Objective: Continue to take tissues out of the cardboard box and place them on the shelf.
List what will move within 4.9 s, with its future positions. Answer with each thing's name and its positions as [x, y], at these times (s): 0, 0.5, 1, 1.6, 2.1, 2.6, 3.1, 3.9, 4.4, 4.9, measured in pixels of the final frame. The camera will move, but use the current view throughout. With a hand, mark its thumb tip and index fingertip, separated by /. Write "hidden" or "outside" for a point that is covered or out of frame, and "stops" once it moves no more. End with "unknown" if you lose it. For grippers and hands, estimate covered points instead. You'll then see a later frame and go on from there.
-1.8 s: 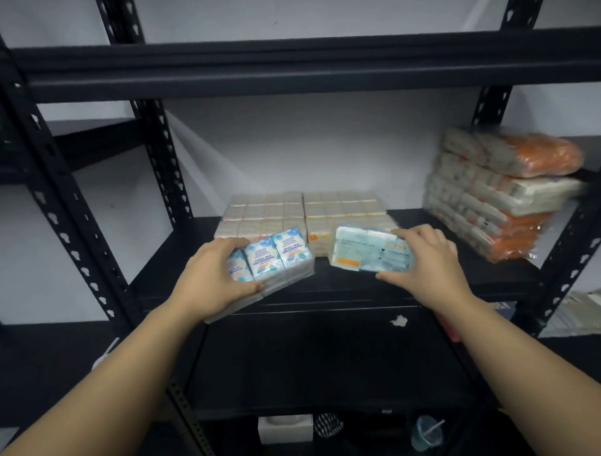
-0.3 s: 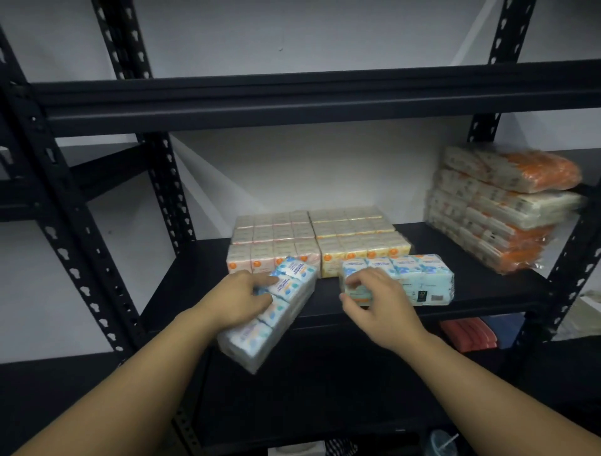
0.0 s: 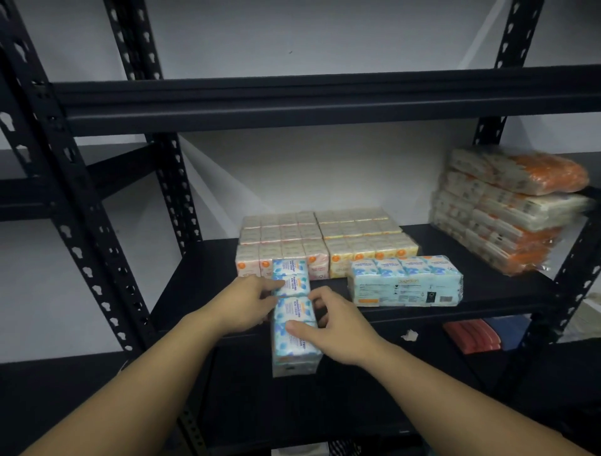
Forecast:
blue pocket tissue multipack: [294, 317] [298, 319] [301, 299] [292, 264] [268, 265] [254, 278] [284, 289] [284, 283] stops
left hand: [278, 295]/[283, 278] [285, 310]/[284, 290] [291, 313]/[288, 268] [283, 267]/[282, 245] [251, 245]/[251, 219] [236, 277]/[211, 236] [246, 301]/[235, 279] [249, 293]/[235, 267] [335, 276]/[327, 255] [371, 267]/[356, 259]
right hand: [286, 327]/[302, 301] [299, 349]/[307, 300] [311, 287]/[320, 267] [300, 283]/[313, 230] [284, 295]/[293, 253] [287, 293]/[290, 268] [320, 291]/[330, 275] [322, 284]/[334, 274] [367, 273]/[370, 251] [437, 263]/[444, 271]

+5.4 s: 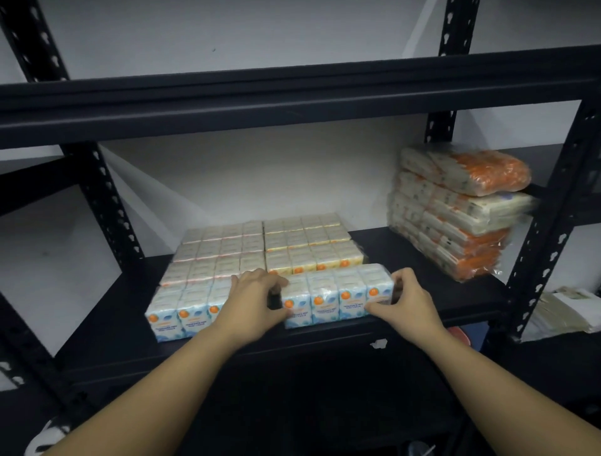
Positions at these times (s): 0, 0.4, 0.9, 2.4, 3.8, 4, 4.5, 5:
blue pocket tissue multipack: [207, 307] [205, 304] [210, 303] [258, 298] [268, 297] stops
blue pocket tissue multipack: [336, 295] [321, 291] [325, 290] [362, 283] [374, 279] stops
pink pocket tissue multipack: [213, 269] [213, 269] [213, 269] [254, 264] [260, 260] stops
yellow pocket tissue multipack: [315, 258] [315, 258] [315, 258] [345, 250] [350, 244] stops
pink pocket tissue multipack: [219, 248] [219, 248] [219, 248] [219, 248] [222, 251] [224, 249] [242, 246] [267, 242]
yellow pocket tissue multipack: [307, 237] [307, 237] [307, 237] [307, 237] [307, 237] [307, 237] [307, 237] [346, 230]
pink pocket tissue multipack: [224, 232] [224, 232] [224, 232] [224, 232] [224, 232] [224, 232] [242, 229] [265, 226]
yellow pocket tissue multipack: [302, 223] [302, 223] [302, 223] [302, 223] [302, 223] [302, 223] [302, 223] [339, 216]
left hand: [294, 308]/[288, 283] [252, 306]/[243, 280] [235, 305]/[229, 274] [271, 300]/[260, 254] [221, 247]/[213, 236] [225, 246]/[214, 236] [245, 243]/[221, 229] [273, 243]/[248, 226]
right hand: [367, 311]/[389, 290] [336, 300]/[365, 276] [340, 298]/[368, 274] [303, 299]/[313, 247] [277, 276]/[287, 247] stops

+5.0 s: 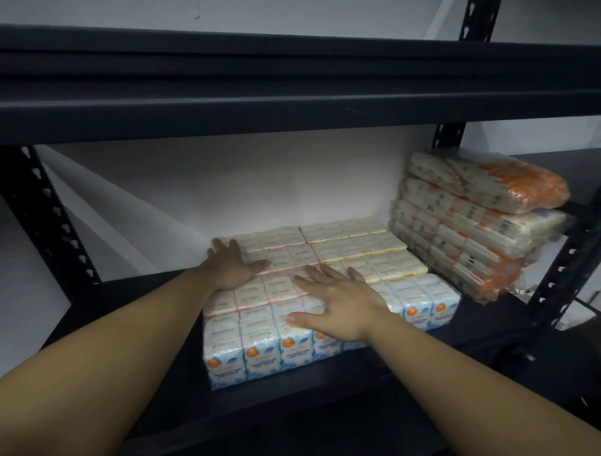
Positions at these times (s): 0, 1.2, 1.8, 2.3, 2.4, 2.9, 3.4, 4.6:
left hand: [271, 263]/[235, 240] [319, 287]/[286, 263] [318, 289]/[289, 264] [318, 290]/[290, 263] [318, 289]/[290, 263] [318, 289]/[290, 262] [313, 287]/[291, 263] [311, 286]/[269, 260]
right hand: [290, 314]/[294, 271] [335, 266]/[354, 242] [360, 254]/[392, 233] [361, 256]/[384, 237] [360, 255]/[383, 238] [360, 253]/[377, 241] [361, 254]/[385, 243] [360, 256]/[365, 243]

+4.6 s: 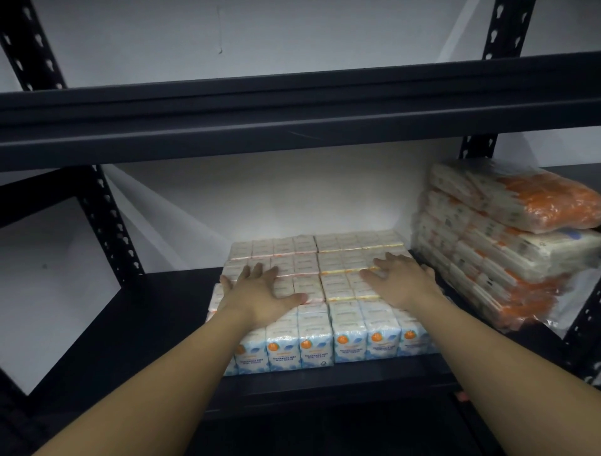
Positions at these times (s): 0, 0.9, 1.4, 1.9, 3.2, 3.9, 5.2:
blue pocket tissue multipack: [396, 329] [396, 329] [396, 329] [396, 329] [396, 329] [393, 320] [393, 342]
left hand: [307, 293]/[277, 266] [310, 273]/[280, 255] [307, 272]/[291, 249] [308, 271]/[292, 249] [306, 268]/[283, 251] [304, 342]/[287, 279] [271, 454]/[260, 377]
right hand: [362, 267]/[375, 255] [357, 255]/[374, 246] [352, 247]/[387, 236] [353, 247]/[383, 234] [331, 259]/[344, 252] [343, 343]/[349, 274] [306, 438]/[306, 372]

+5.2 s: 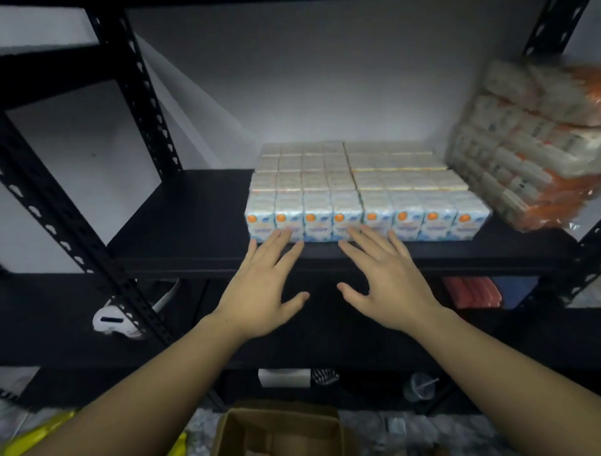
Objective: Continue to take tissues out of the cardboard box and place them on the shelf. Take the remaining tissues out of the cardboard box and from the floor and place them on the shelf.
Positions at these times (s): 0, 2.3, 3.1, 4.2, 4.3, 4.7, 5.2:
orange and white wipes packet: hidden hidden [241, 436] [205, 308] [199, 286] [193, 238] [193, 218]

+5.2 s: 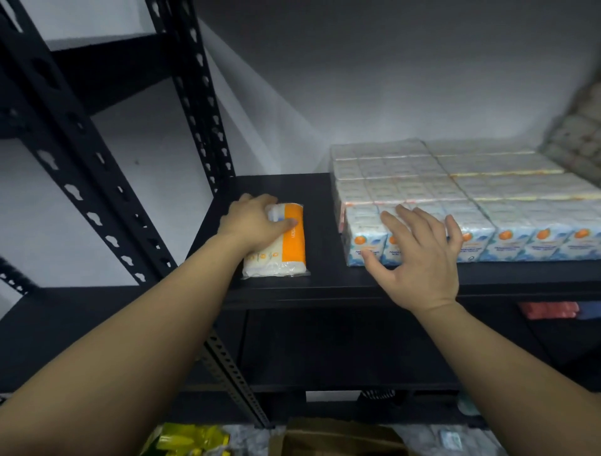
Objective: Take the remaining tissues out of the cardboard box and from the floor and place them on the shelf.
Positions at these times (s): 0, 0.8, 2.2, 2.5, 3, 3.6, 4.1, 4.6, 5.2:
orange and white wipes packet: [276, 240] [276, 234] [274, 188] [274, 186] [274, 186] [273, 186] [273, 186] [273, 186] hidden
left hand: [296, 220]/[279, 199] [302, 247]/[288, 224] [290, 199]/[283, 190] [290, 197]/[283, 188] [291, 198]/[281, 186] [335, 245]/[319, 216] [501, 364]/[470, 318] outside/[511, 421] outside
right hand: [368, 249]/[388, 216] [369, 250]/[388, 218] [370, 250]/[388, 217] [370, 250]/[388, 217] [371, 250]/[389, 217] [373, 251]/[389, 211] [544, 382]/[545, 337] outside outside

